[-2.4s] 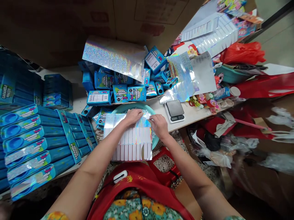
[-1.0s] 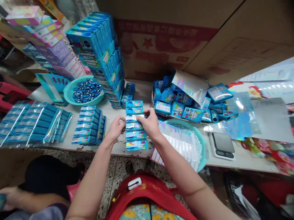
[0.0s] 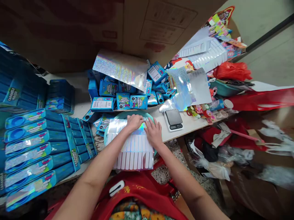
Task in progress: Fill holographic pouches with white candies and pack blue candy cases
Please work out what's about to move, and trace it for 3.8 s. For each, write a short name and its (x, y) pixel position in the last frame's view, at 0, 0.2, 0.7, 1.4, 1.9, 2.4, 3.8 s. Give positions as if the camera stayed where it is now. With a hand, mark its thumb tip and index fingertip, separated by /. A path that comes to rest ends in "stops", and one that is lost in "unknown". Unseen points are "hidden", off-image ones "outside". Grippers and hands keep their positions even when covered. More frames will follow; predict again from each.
holographic sticker strip: hidden (150, 128) (114, 147) outside (20, 134) (27, 122) (27, 122)
left hand: (143, 120)/(142, 123) (143, 121)/(142, 122) (103, 156)/(110, 156) outside outside unknown
right hand: (145, 128)/(144, 122) (150, 133)/(150, 132) (116, 148)/(117, 146) outside (14, 136)/(21, 133) (51, 125)/(56, 115) (140, 137)/(142, 138)

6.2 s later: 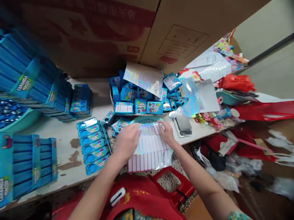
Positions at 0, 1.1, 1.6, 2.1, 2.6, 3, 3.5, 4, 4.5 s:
holographic sticker strip: hidden (158, 139) (92, 169) (98, 166) stops
holographic sticker strip: hidden hidden hidden hidden hidden (158, 132) (132, 148) (90, 159) (92, 160)
left hand: (141, 130)/(142, 125) (157, 140)/(158, 138) (80, 178)/(82, 175) (82, 177)/(78, 173) (147, 126)/(147, 128) (148, 124)/(148, 126) (126, 153)/(129, 158) (78, 165)/(82, 170) (74, 166)/(77, 172)
right hand: (160, 125)/(157, 122) (161, 138)/(163, 139) (96, 166)/(98, 168) (122, 154)/(123, 146) (154, 132)/(156, 124) (161, 139)/(160, 137) (133, 151)/(135, 153) (90, 160)/(91, 164) (92, 153)/(97, 156)

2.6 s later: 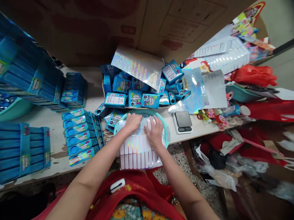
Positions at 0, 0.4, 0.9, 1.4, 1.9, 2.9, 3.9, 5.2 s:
holographic sticker sheet: (140, 145) (141, 143) (134, 147) (134, 147) (134, 147) (134, 147) (140, 146) (128, 148)
holographic sticker strip: hidden (150, 128) (116, 143) (75, 151) (76, 152) (78, 150) stops
left hand: (139, 120)/(140, 122) (141, 119)/(141, 120) (105, 149)/(110, 154) (58, 157)/(63, 162) (53, 158)/(58, 164) unknown
right hand: (146, 127)/(148, 119) (151, 135)/(152, 133) (113, 148)/(117, 149) (70, 153)/(72, 157) (72, 146)/(78, 149) (75, 148)/(85, 142) (144, 130)/(144, 126) (102, 131)/(105, 126)

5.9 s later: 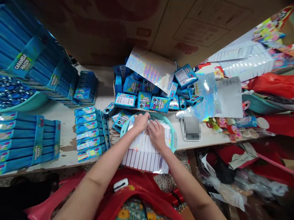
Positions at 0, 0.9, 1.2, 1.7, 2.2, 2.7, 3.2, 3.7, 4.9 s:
holographic sticker strip: hidden (81, 135) (82, 128) (87, 126) (87, 126) (87, 126) hidden hidden hidden
holographic sticker strip: hidden hidden hidden hidden hidden (148, 132) (77, 131) (83, 120) (87, 118)
left hand: (147, 120)/(149, 118) (74, 139)/(81, 135) (74, 130)/(78, 128) (125, 126)/(130, 122) (144, 120)/(144, 123) (143, 124)/(146, 117) (66, 136)/(73, 131) unknown
right hand: (149, 128)/(148, 124) (90, 133)/(93, 132) (86, 126)/(91, 124) (143, 127)/(144, 123) (147, 129)/(147, 123) (154, 132)/(157, 134) (79, 130)/(83, 130) (84, 118)/(89, 113) (147, 132)/(147, 132)

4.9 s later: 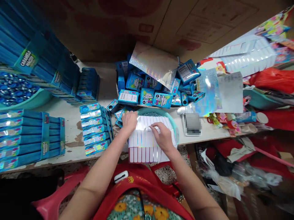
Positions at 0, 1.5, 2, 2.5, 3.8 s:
blue candy display case: (94, 129) (91, 135) outside outside outside
left hand: (136, 116)/(138, 116) (72, 127)/(82, 118) outside (110, 123)/(110, 115) (123, 136)/(125, 138)

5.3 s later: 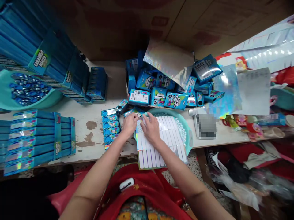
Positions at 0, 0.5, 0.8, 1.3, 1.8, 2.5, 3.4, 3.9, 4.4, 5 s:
holographic sticker sheet: (160, 142) (157, 144) (151, 147) (151, 147) (151, 147) (157, 146) (153, 144) (153, 144) (158, 144) (146, 162)
holographic sticker strip: hidden (143, 131) (137, 136) (108, 139) (109, 139) (110, 140) (110, 140) hidden hidden hidden
holographic sticker strip: hidden hidden hidden hidden hidden (135, 128) (100, 135) (104, 133) (110, 130) (110, 130)
left hand: (137, 119)/(139, 120) (136, 118)/(138, 119) (135, 137)/(136, 136) (100, 141)/(102, 140) (111, 127)/(112, 123) (135, 123)/(135, 124) (97, 136)/(99, 135) (102, 136)/(103, 135) (143, 133)/(139, 134) (118, 171)/(128, 162)
right hand: (143, 123)/(143, 116) (148, 130)/(148, 131) (137, 137)/(140, 139) (111, 139)/(112, 141) (118, 150)/(115, 146) (137, 129)/(136, 126) (108, 132)/(110, 133) (114, 131)/(114, 128) (178, 138)/(184, 135) (177, 171)/(174, 165)

